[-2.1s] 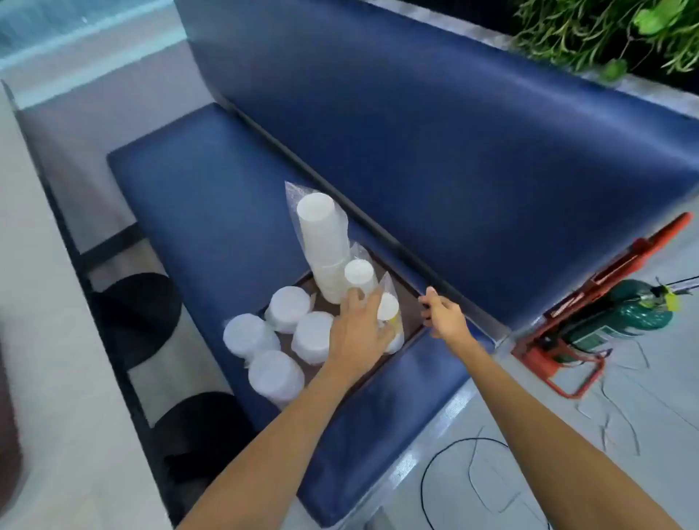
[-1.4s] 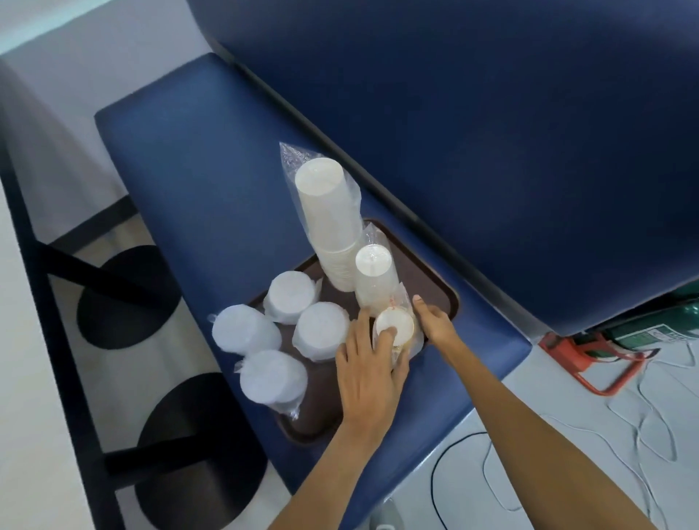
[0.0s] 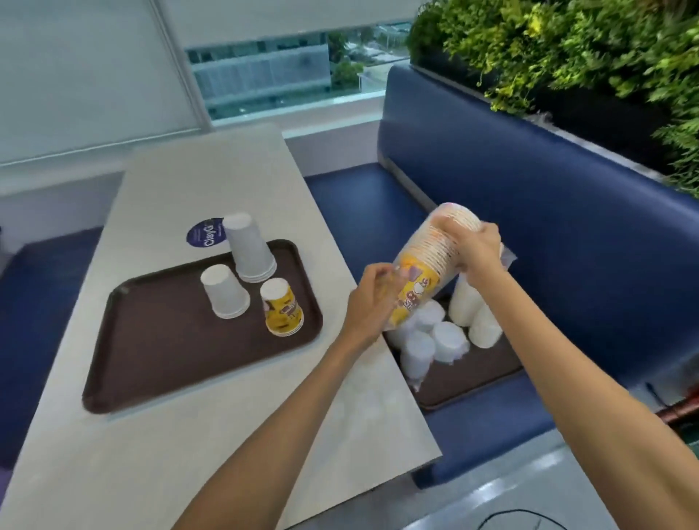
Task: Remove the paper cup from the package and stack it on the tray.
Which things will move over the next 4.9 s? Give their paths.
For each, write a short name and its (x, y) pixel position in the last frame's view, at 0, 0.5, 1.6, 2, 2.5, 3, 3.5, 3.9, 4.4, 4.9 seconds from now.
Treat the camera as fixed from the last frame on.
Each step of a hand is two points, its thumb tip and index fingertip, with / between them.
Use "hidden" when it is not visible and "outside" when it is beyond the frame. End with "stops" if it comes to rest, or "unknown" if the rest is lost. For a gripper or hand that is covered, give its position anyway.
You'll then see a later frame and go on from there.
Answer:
stack of paper cups in plastic sleeve: (428, 260) (170, 285) (124, 319) (135, 316) (152, 315) (121, 312) (150, 313) (125, 323) (130, 309) (130, 322)
left hand: (413, 268)/(400, 273) (132, 273)/(187, 276) (52, 285)/(106, 274) (88, 294)/(117, 282) (113, 323)/(140, 317) (65, 286)/(106, 271) (127, 327)/(146, 316) (68, 310)/(83, 299) (79, 300)/(109, 285) (59, 314)/(75, 301)
right hand: (438, 215)/(470, 222) (136, 261)/(179, 201) (152, 250)/(140, 253) (168, 277)/(140, 286) (177, 314)/(159, 318) (166, 261)/(121, 264) (182, 305)/(155, 310) (176, 282)/(160, 274) (172, 285)/(144, 289) (171, 276)/(158, 266)

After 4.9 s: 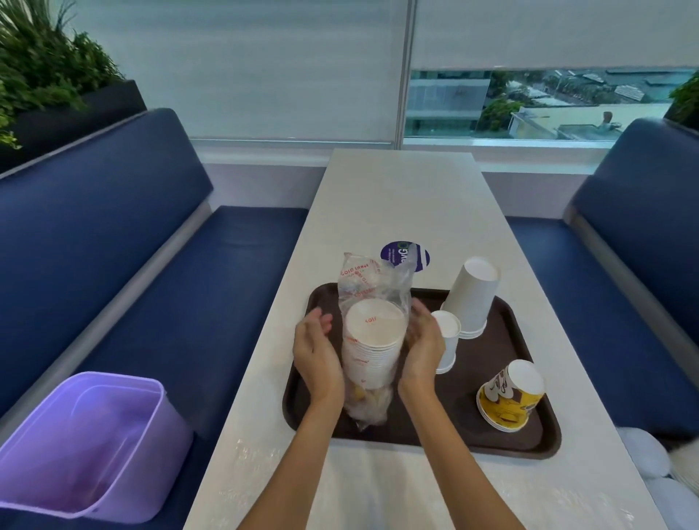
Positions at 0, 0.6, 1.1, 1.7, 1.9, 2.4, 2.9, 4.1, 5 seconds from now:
stack of paper cups in plastic sleeve: (371, 355) (375, 343) (368, 358) (378, 356) (392, 359) (400, 355) (405, 369) (406, 380) (406, 377)
yellow printed paper cup: hidden hidden hidden hidden hidden hidden (409, 331) (415, 344) (461, 344)
left hand: (311, 318)/(323, 308) (335, 335)/(362, 329) (313, 300)/(334, 289) (327, 339)/(365, 340) (351, 337)/(371, 338) (426, 376)/(374, 316) (430, 384)/(391, 339) stops
right hand: (415, 315)/(406, 298) (399, 340)/(373, 336) (363, 338)/(397, 287) (357, 394)/(382, 348) (374, 395)/(397, 351) (382, 410)/(396, 366) (393, 349)/(414, 286) (390, 338)/(406, 299) (467, 377)/(458, 345)

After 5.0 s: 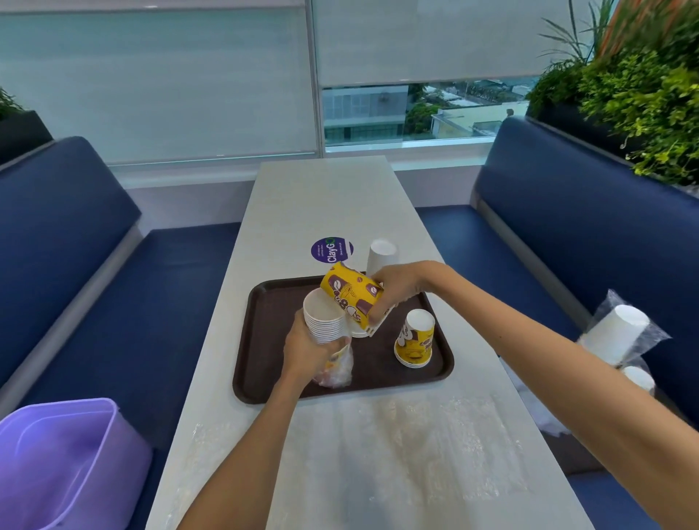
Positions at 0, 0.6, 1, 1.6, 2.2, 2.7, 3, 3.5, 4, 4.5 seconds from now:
stack of paper cups in plastic sleeve: (329, 337) (329, 335) (328, 335) (330, 340) (331, 344) (328, 339) (329, 337) (329, 337) (337, 340) (342, 343)
yellow printed paper cup: (355, 296) (424, 308) (418, 335) (418, 335) (418, 335) (418, 335) (418, 335) hidden hidden hidden
yellow printed paper cup: hidden hidden hidden (324, 309) (323, 301) (353, 297) (410, 271) (426, 322) (420, 338) (420, 338)
right hand: (365, 321)/(362, 302) (405, 329)/(432, 303) (411, 278)/(443, 252) (313, 320)/(326, 297) (308, 306)/(304, 269) (360, 321)/(361, 290) (395, 300)/(408, 272) (407, 318)/(445, 284) (323, 322)/(335, 280) (318, 319)/(336, 296)

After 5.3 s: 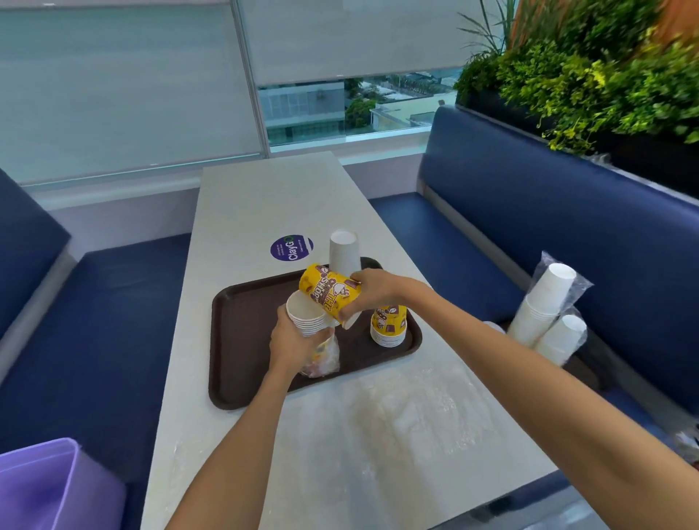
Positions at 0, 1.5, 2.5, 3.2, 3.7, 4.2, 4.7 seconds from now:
yellow printed paper cup: (331, 293) (390, 308) (390, 308) (390, 308) hidden hidden hidden
yellow printed paper cup: hidden (311, 303) (314, 282) (369, 245) (395, 294) (390, 303) (390, 303)
right hand: (336, 313)/(341, 287) (307, 322)/(306, 284) (302, 286)/(298, 261) (357, 271)/(367, 246) (377, 295)/(407, 256) (306, 316)/(311, 276) (295, 306)/(308, 289)

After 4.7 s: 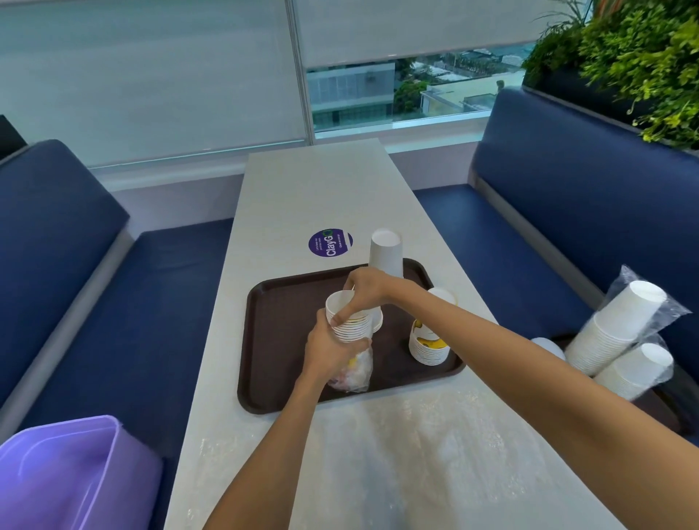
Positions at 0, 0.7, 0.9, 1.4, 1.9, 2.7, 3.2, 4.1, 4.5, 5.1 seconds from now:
stack of paper cups in plastic sleeve: (351, 344) (343, 351) (337, 351) (338, 345) (343, 345) (347, 345) (346, 347) (352, 346) stops
yellow printed paper cup: (347, 308) (350, 304) (346, 300) (379, 260) (445, 290) (433, 318) stops
left hand: (370, 337)/(332, 308) (362, 344)/(326, 313) (357, 342)/(317, 315) (358, 340)/(317, 317) (363, 342)/(320, 316) (366, 349)/(329, 325) (369, 334)/(324, 312) (373, 336)/(329, 311) stops
right hand: (328, 315)/(343, 294) (342, 289)/(346, 266) (348, 290)/(352, 260) (367, 287)/(377, 254) (423, 310)/(447, 270) (324, 323)/(337, 289) (321, 325)/(339, 302) (331, 322)/(341, 299) (333, 327)/(346, 308) (329, 312)/(342, 297)

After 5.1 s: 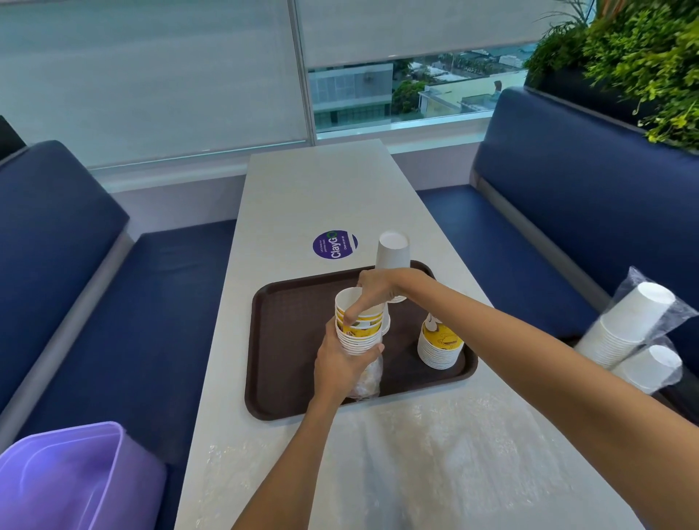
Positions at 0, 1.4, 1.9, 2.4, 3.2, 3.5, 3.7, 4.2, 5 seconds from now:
yellow printed paper cup: (358, 313) (456, 296) (450, 319) (450, 319) (450, 319) (450, 319) (450, 319) (450, 319) hidden
yellow printed paper cup: hidden hidden (355, 321) (350, 321) (357, 307) (367, 313) (378, 276) (463, 267) (452, 304)
right hand: (338, 316)/(351, 301) (432, 314)/(464, 278) (357, 321)/(366, 283) (332, 331)/(351, 317) (348, 301)/(346, 273) (371, 334)/(369, 301) (373, 305)/(371, 278) (437, 288)/(461, 250) (359, 308)/(373, 268)

